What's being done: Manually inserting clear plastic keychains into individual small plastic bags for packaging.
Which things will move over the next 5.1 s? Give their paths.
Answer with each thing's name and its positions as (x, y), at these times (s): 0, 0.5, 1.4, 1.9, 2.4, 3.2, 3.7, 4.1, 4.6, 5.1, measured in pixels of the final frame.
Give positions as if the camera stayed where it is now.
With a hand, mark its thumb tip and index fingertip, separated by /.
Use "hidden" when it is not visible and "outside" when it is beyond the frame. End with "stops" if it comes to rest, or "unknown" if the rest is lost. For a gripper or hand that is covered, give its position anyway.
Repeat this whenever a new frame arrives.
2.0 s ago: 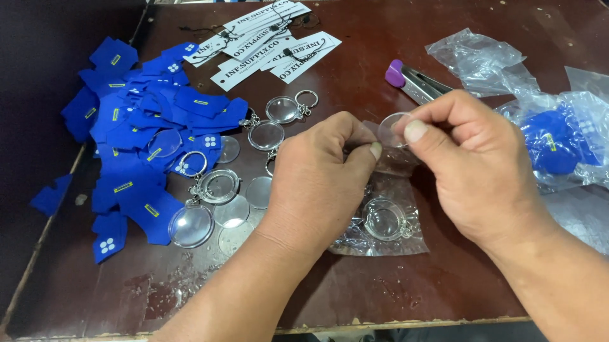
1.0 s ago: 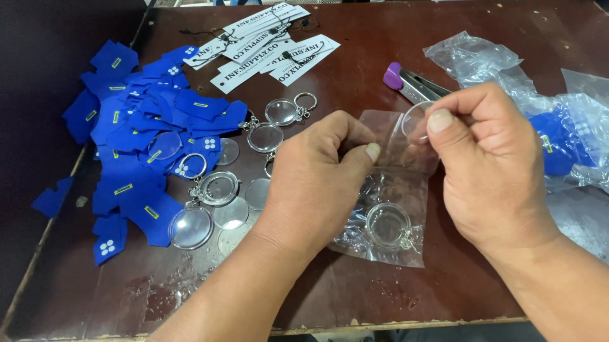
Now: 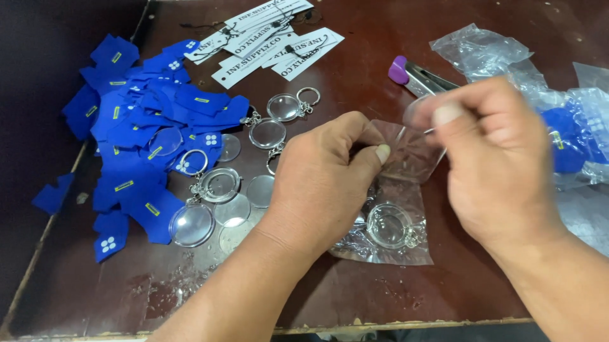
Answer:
clear round plastic disc: (422, 114) (429, 110) (402, 133) (393, 146) (430, 121) (398, 141) (423, 118) (405, 133) (423, 115) (415, 91)
left hand: (379, 152)/(377, 160) (376, 148)/(373, 158) (375, 150)/(378, 156) (379, 148)/(372, 159) (370, 146)/(374, 154) (372, 142)/(372, 152) (368, 143)/(362, 153) (368, 136)/(360, 151) (369, 149)/(377, 146) (368, 142)/(372, 146)
right hand: (440, 108)/(429, 110) (443, 105)/(436, 113) (415, 125)/(407, 136) (439, 109)/(413, 108) (437, 114)/(433, 115) (408, 130)/(403, 144) (437, 115)/(426, 116) (414, 122)/(406, 132) (436, 107)/(430, 113) (430, 88)/(426, 89)

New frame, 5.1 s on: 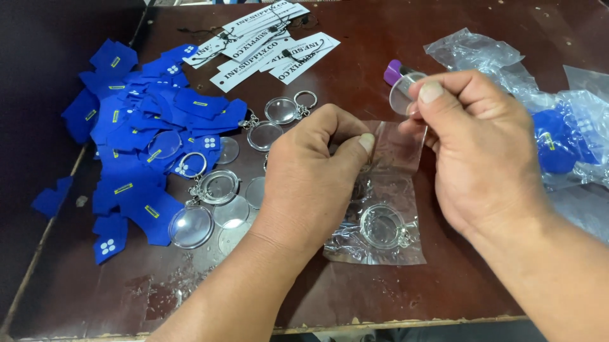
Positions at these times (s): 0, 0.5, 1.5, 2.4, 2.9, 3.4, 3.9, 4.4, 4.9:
clear round plastic disc: (408, 93) (393, 92) (392, 109) (383, 119) (385, 121) (387, 119) (398, 111) (381, 131) (397, 114)
right hand: (423, 90)/(419, 91) (405, 94)/(407, 92) (394, 114)/(398, 111) (392, 116)/(389, 119) (391, 117)/(388, 113) (397, 114)/(391, 112) (409, 107)/(406, 105) (389, 122)/(386, 120) (409, 111)/(412, 103)

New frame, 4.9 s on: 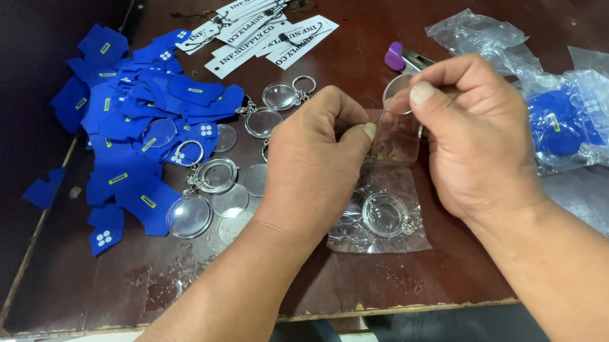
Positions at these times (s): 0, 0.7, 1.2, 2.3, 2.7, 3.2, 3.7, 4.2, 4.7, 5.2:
clear round plastic disc: (400, 95) (395, 107) (400, 105) (397, 107) (382, 118) (384, 118) (406, 95) (389, 108) (406, 91) (390, 110)
right hand: (412, 91)/(416, 83) (402, 96)/(399, 86) (406, 90)/(403, 90) (403, 92)/(404, 91) (383, 110)/(373, 113) (372, 131)/(381, 106) (420, 87)/(428, 78) (405, 100)/(401, 87) (417, 89)/(425, 80) (404, 99)/(399, 89)

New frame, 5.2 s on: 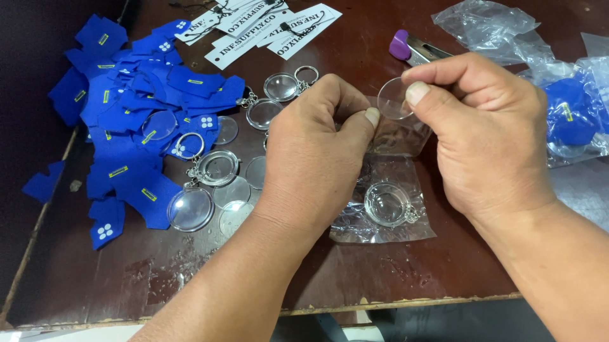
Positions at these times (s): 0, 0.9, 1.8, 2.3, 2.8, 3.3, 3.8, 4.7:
clear round plastic disc: (396, 99) (410, 83) (413, 87) (399, 96) (413, 87) stops
right hand: (410, 87)/(406, 77) (423, 81)/(435, 69) (431, 75)/(431, 67) (416, 85)/(413, 75) (431, 79)/(430, 69) (437, 75)/(439, 65) (437, 77)/(441, 65) (434, 77)/(435, 67)

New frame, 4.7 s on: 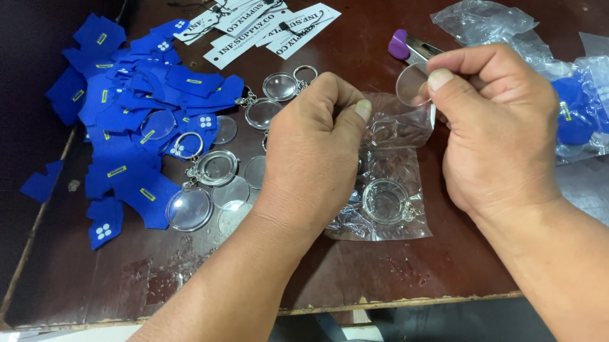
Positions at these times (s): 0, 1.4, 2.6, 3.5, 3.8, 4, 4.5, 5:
clear round plastic disc: (415, 85) (424, 78) (414, 85) (388, 116) (414, 85) (418, 73) (414, 80) (413, 82)
right hand: (433, 76)/(433, 66) (442, 72)/(446, 62) (432, 76)/(430, 65) (400, 106)/(386, 101) (429, 79)/(419, 68) (433, 72)/(432, 77) (432, 76)/(424, 82) (434, 75)/(423, 79)

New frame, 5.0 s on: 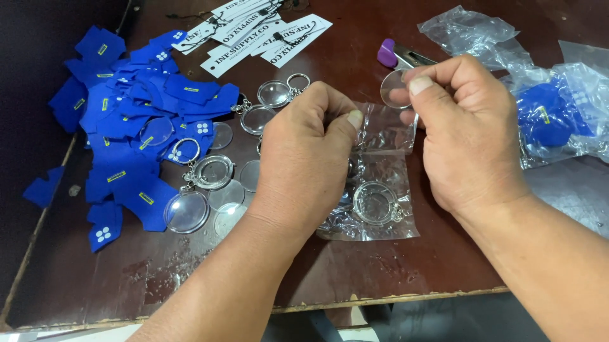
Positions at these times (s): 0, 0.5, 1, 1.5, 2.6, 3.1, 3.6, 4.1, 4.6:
clear round plastic disc: (399, 89) (391, 102) (398, 93) (393, 106) (401, 97) (399, 93) (405, 88) (403, 104) (408, 89)
right hand: (418, 82)/(408, 86) (408, 93)/(395, 98) (414, 87)/(409, 91) (404, 94)/(394, 98) (417, 89)/(412, 93) (416, 86)/(409, 88) (424, 83)/(417, 88) (415, 92)/(406, 100) (423, 81)/(415, 88)

